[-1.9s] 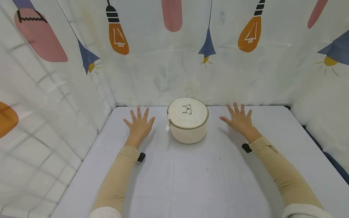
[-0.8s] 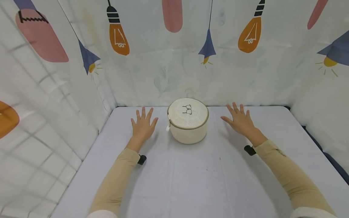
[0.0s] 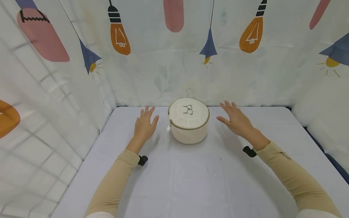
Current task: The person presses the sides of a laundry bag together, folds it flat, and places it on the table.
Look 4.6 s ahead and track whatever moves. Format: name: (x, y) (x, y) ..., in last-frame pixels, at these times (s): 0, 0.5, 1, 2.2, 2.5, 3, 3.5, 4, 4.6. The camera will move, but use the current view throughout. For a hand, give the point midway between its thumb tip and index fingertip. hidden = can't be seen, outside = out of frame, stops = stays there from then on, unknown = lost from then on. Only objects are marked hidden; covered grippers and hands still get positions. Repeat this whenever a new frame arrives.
left hand: (150, 112) (152, 109) (155, 110) (160, 112) (163, 112) (164, 112) (164, 113) stops
right hand: (215, 111) (212, 110) (209, 112) (203, 111) (202, 111) stops

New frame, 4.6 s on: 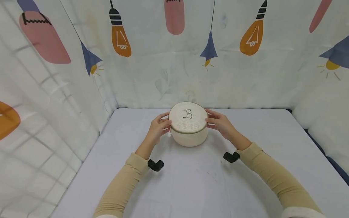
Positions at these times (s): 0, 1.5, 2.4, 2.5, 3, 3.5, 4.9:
left hand: (164, 117) (165, 120) (165, 124) (165, 124) (165, 125) (166, 126) (167, 129)
right hand: (201, 114) (201, 118) (200, 121) (200, 121) (200, 122) (200, 123) (199, 128)

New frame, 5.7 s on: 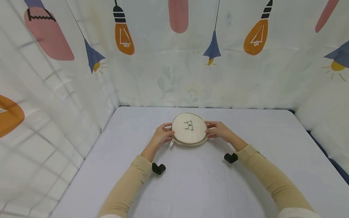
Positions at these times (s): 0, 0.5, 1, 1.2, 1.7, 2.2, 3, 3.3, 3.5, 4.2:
right hand: (200, 127) (200, 126) (199, 127) (200, 127) (199, 128) (199, 129) (199, 128) (199, 127) (199, 127) (192, 130)

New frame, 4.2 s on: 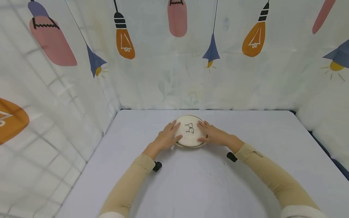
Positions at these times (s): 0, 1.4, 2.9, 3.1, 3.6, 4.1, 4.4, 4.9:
left hand: (176, 130) (181, 135) stops

